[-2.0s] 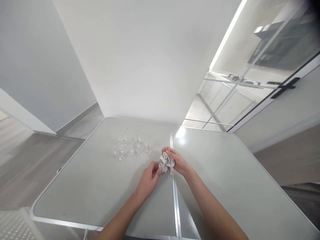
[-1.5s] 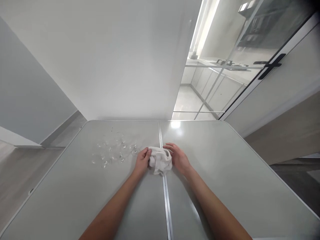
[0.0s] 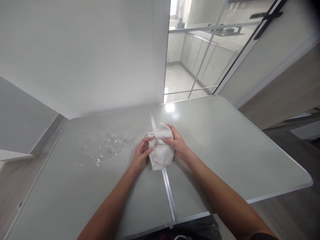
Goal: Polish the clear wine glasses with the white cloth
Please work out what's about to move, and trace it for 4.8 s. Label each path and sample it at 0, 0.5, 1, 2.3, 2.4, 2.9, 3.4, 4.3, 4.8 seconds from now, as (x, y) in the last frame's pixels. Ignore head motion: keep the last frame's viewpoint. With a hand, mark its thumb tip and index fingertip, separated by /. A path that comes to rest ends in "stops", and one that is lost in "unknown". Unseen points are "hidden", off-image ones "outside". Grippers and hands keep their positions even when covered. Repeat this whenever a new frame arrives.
white cloth: (162, 147) (159, 154) (160, 155) (170, 128) (170, 128) (170, 127) (170, 125) (157, 140) (156, 149)
clear wine glass: (127, 139) (127, 139) (127, 139) (127, 139) (127, 139) (127, 139) (125, 138) (152, 141) (156, 146)
left hand: (152, 147)/(152, 139) (152, 146)/(152, 141) (158, 153)/(150, 140) (142, 154)/(141, 157) (138, 151)/(134, 152) (130, 141)/(117, 133) (131, 140)/(115, 135) (151, 149)/(148, 140) (156, 157)/(153, 143)
right hand: (164, 139)/(165, 128) (163, 145)/(165, 139) (160, 143)/(161, 129) (177, 126)/(176, 124) (178, 126)/(176, 124) (178, 126)/(175, 123) (178, 126)/(176, 122) (160, 142)/(158, 133) (161, 150)/(153, 136)

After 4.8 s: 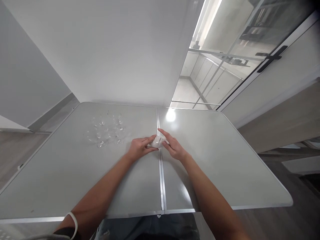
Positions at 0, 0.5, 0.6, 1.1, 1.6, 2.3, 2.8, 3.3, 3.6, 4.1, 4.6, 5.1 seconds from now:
white cloth: (159, 141) (162, 141) (163, 142) (156, 139) (159, 139) (163, 139) (160, 132) (155, 134) (156, 139) (159, 130) (156, 142) (155, 142)
clear wine glass: (157, 142) (158, 140) (159, 141) (154, 140) (155, 140) (156, 138) (155, 135) (155, 141) (154, 135) (153, 137) (153, 135) (155, 141)
left hand: (156, 149)/(156, 137) (153, 145)/(155, 137) (155, 146)/(156, 137) (155, 146)/(152, 135) (156, 148)/(154, 136) (154, 143)/(152, 133) (153, 141)/(152, 135) (156, 147)/(151, 142) (152, 140)/(148, 136) (153, 140)/(149, 136) (151, 138)/(147, 140) (155, 147)/(151, 143)
right hand: (163, 143)/(159, 129) (165, 134)/(161, 128) (166, 133)/(163, 127) (162, 141)/(156, 132) (165, 137)/(159, 130) (171, 131)/(168, 127) (169, 131)/(164, 128) (159, 141)/(153, 137) (164, 134)/(159, 131) (156, 143)/(151, 134) (164, 134)/(159, 130) (155, 141)/(151, 138)

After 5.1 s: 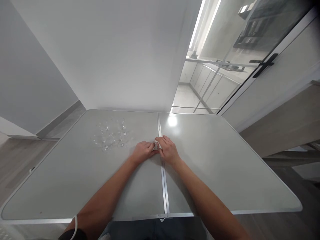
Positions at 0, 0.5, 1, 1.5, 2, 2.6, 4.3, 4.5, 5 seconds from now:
white cloth: (158, 145) (164, 144) (166, 137) (168, 131) (155, 143) (159, 141) (156, 152) (155, 143) (155, 144)
clear wine glass: (157, 145) (157, 142) (160, 141) (155, 135) (153, 136) (156, 136) (148, 139) stops
left hand: (157, 150)/(153, 147) (156, 146)/(152, 145) (157, 146)/(152, 144) (155, 141)/(154, 141) (152, 139)/(152, 138) (154, 141)/(151, 141) (147, 140)/(150, 133) stops
right hand: (158, 144)/(153, 141) (168, 135)/(160, 135) (172, 136)/(169, 130) (180, 130)/(173, 129) (155, 143)/(152, 141) (158, 145)/(161, 140) (157, 148)/(156, 145) stops

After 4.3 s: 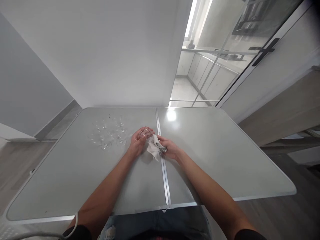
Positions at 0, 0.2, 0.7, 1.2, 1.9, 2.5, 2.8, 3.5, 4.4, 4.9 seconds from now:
white cloth: (155, 147) (154, 138) (154, 140) (154, 143) (154, 140) (161, 137) (156, 137) (157, 136) (155, 138) (154, 140)
clear wine glass: (146, 135) (147, 133) (146, 134) (145, 133) (145, 134) (143, 132) (140, 131) (146, 145) (141, 139) (138, 138)
left hand: (146, 136)/(148, 129) (148, 135)/(147, 128) (148, 135)/(147, 128) (148, 135)/(146, 128) (148, 135)/(146, 128) (142, 132)/(140, 126) (141, 131)/(136, 126) (157, 141)/(156, 137) (153, 137)/(152, 135) (151, 135)/(150, 133)
right hand: (156, 143)/(155, 140) (155, 144)/(156, 141) (155, 144)/(156, 141) (155, 142)/(156, 140) (155, 144)/(156, 143) (167, 131)/(168, 131) (166, 129)/(158, 131) (159, 134)/(155, 135) (160, 134)/(155, 134) (159, 134)/(154, 137)

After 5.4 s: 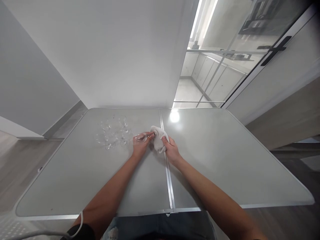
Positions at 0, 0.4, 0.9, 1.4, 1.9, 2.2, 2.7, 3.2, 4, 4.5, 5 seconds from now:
white cloth: (159, 139) (159, 139) (159, 139) (158, 143) (156, 144) (158, 143) (161, 133) (167, 139) (169, 137) (164, 145) (187, 135)
clear wine glass: (142, 139) (140, 137) (144, 139) (142, 139) (139, 137) (145, 138) (162, 135) (165, 135) (166, 133) (162, 134) (186, 125)
left hand: (154, 136)/(154, 134) (152, 134)/(151, 134) (155, 137)/(155, 136) (155, 137)/(154, 135) (152, 134)/(152, 134) (157, 138)/(156, 137) (160, 143)/(161, 145) (162, 147)/(161, 149) (156, 139)/(156, 144) (156, 141)/(160, 140) (158, 139)/(159, 138)
right hand: (164, 136)/(159, 137) (163, 136)/(158, 137) (163, 136)/(158, 137) (162, 137)/(156, 137) (161, 137)/(156, 138) (163, 135)/(157, 136) (160, 144)/(158, 130) (165, 141)/(162, 138) (174, 129)/(171, 129) (158, 140)/(157, 137) (184, 127)/(185, 127)

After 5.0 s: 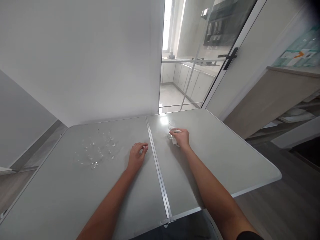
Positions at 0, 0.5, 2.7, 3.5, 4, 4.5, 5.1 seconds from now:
white cloth: (174, 138) (174, 137) (102, 142) (154, 133) (154, 134) (153, 143) (153, 144)
clear wine glass: (110, 154) (110, 154) hidden (147, 144) (150, 139) (152, 144) (152, 144)
right hand: (170, 131)/(172, 131) (170, 131)/(174, 130) (111, 153)/(110, 156) (159, 134)/(158, 127) (156, 139)/(155, 129) (155, 143)/(151, 132) (156, 136)/(153, 131)

